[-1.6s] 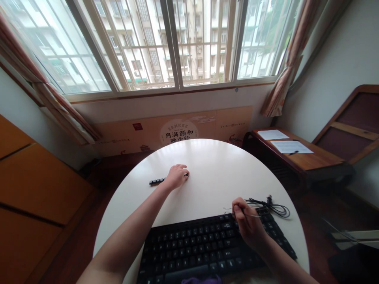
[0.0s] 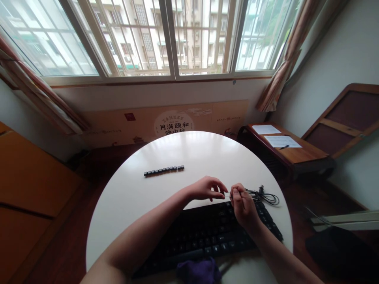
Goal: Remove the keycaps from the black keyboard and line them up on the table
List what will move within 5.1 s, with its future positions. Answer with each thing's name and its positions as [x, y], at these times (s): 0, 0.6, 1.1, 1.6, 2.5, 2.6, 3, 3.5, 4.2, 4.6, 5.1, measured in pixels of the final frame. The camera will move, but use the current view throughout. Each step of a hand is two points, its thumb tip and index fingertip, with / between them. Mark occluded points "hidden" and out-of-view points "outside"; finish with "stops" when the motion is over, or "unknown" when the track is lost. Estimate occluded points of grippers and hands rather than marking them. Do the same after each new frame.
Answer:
wire keycap puller: [238, 195] [244, 193] [241, 194] [241, 195] [232, 196] [232, 196] [231, 203] [242, 197] [250, 199] [247, 200] [251, 198]
black keycap: [226, 195] [199, 164] [186, 166] stops
black keycap: hidden hidden hidden hidden hidden hidden hidden [226, 197] [203, 165] [191, 165] [189, 165]
left hand: [227, 200]/[228, 194] [200, 166]/[203, 166] [186, 168]/[190, 165] [185, 169]/[190, 164] [217, 189]/[217, 191] [217, 189]/[217, 190] [216, 189]/[217, 190] [224, 192]/[226, 191] [203, 168]/[205, 166] [190, 168]/[191, 166] [188, 169]/[190, 165]
right hand: [234, 190]/[231, 197] [239, 188]/[236, 195] [235, 190]/[233, 196] [235, 191]/[233, 197] [227, 193]/[226, 201] [227, 192]/[226, 200] [224, 201]/[223, 207] [239, 192]/[233, 198] [244, 194]/[241, 201] [242, 195]/[239, 203] [246, 194]/[243, 202]

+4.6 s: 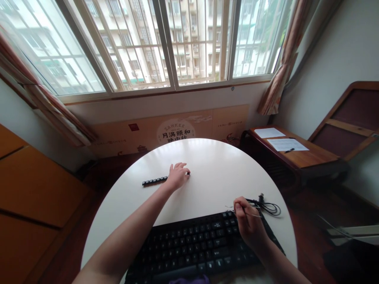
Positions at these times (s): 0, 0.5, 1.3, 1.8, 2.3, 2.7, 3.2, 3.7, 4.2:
wire keycap puller: [243, 211] [246, 208] [234, 206] [245, 202] [252, 203] stops
black keycap: hidden hidden hidden [230, 204] [226, 196] [195, 171] stops
left hand: [188, 176]/[189, 174] [186, 177]/[188, 174] [218, 193]/[217, 195] [230, 200]/[231, 198] [228, 202]/[230, 195] [196, 174]/[197, 171] [192, 177]/[192, 173] [193, 177]/[192, 171] [194, 175]/[196, 174]
right hand: [237, 206]/[234, 214] [241, 204]/[239, 213] [228, 203]/[229, 211] [245, 197]/[241, 205] [248, 197]/[245, 205] [247, 199]/[243, 206] [245, 200]/[242, 209] stops

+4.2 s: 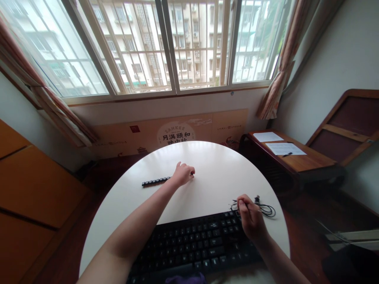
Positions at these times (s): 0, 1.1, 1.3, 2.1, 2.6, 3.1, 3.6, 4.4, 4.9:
wire keycap puller: [246, 205] [240, 203] [235, 205] [234, 209] [244, 208] [249, 208] [252, 207] [250, 208] [245, 205]
black keycap: hidden hidden hidden hidden [229, 209] [235, 208] [196, 171] [191, 176] [192, 177]
left hand: [193, 177]/[194, 176] [225, 198]/[220, 204] [222, 197]/[218, 203] [223, 198]/[219, 203] [230, 209]/[232, 203] [234, 212]/[235, 202] [197, 174]/[198, 172] [193, 178]/[192, 175] [212, 180]/[212, 171]
right hand: [240, 201]/[237, 209] [233, 200]/[233, 209] [229, 202]/[229, 210] [229, 206]/[228, 212] [239, 201]/[236, 208] [244, 202]/[240, 208] [246, 203]/[243, 209] [243, 204]/[241, 211] [239, 200]/[238, 209]

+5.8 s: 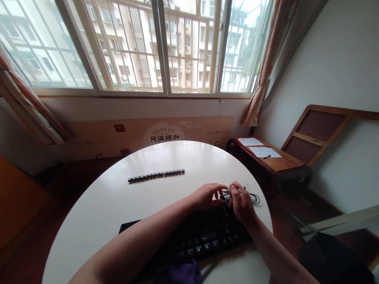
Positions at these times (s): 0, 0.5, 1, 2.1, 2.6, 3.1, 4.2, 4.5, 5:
wire keycap puller: [236, 192] [238, 191] [242, 190] [251, 192] [179, 211] [125, 225] [127, 231] [126, 228] [149, 199]
black keycap: [223, 197] [225, 193] [192, 166] hidden [185, 175] stops
black keycap: hidden hidden hidden hidden hidden hidden [99, 244] [102, 236] [114, 189]
left hand: [225, 204]/[229, 191] [225, 201]/[228, 191] [193, 168]/[195, 167] [191, 167]/[192, 161] [110, 203]/[118, 201] [108, 239]/[117, 233] [114, 247]/[121, 236] [113, 238]/[120, 230] [119, 191]/[121, 188]
right hand: [233, 185]/[229, 193] [234, 186]/[229, 192] [238, 186]/[234, 194] [244, 186]/[240, 194] [165, 208]/[172, 220] [115, 227]/[118, 238] [118, 232]/[123, 243] [118, 223]/[123, 235] [142, 192]/[145, 206]

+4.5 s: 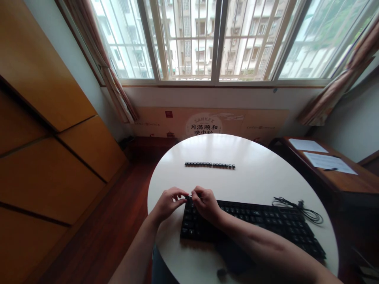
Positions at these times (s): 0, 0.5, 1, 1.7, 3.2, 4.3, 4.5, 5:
wire keycap puller: [197, 197] [219, 183] [220, 199] [218, 201] [201, 198] [216, 188] [227, 185] [232, 196]
black keycap: [188, 198] [182, 166] [184, 169] stops
black keycap: hidden hidden hidden hidden hidden [205, 190] [200, 177] [189, 167]
left hand: [186, 201]/[189, 196] [183, 168]/[183, 165] [184, 169]/[184, 167] [185, 169]/[187, 167] [182, 165]/[184, 167] [205, 192]/[208, 190] [199, 178]/[204, 176] [189, 169]/[191, 167]
right hand: [192, 192]/[195, 201] [214, 176]/[215, 187] [213, 193]/[215, 204] [212, 197]/[214, 207] [195, 196]/[199, 205] [209, 184]/[209, 193] [221, 180]/[222, 189] [224, 190]/[226, 200]

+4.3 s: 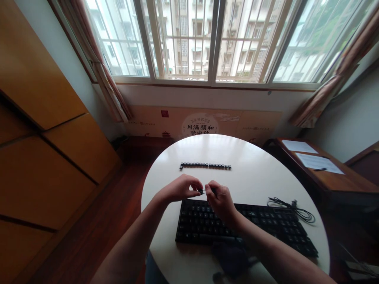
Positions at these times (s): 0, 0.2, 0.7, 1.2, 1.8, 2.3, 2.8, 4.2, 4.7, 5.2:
wire keycap puller: [212, 190] [224, 187] [229, 198] [229, 201] [205, 200] [200, 208] [218, 192] [239, 194] [224, 197] [210, 200]
black keycap: [201, 192] [196, 178] [185, 169] stops
black keycap: hidden hidden hidden hidden hidden hidden [204, 195] [189, 167] stops
left hand: [201, 194]/[204, 192] [195, 180]/[201, 177] [185, 170]/[187, 168] [183, 168]/[186, 164] [201, 179]/[202, 180] [199, 177]/[201, 177] [207, 189]/[208, 188] [188, 169]/[191, 167] [191, 169]/[192, 163] [209, 184]/[205, 186]
right hand: [205, 186]/[206, 195] [218, 182]/[218, 191] [220, 191]/[222, 202] [222, 194]/[224, 205] [197, 198]/[200, 207] [195, 207]/[201, 215] [210, 187]/[211, 197] [230, 188]/[232, 198] [217, 194]/[220, 205] [204, 197]/[207, 208]

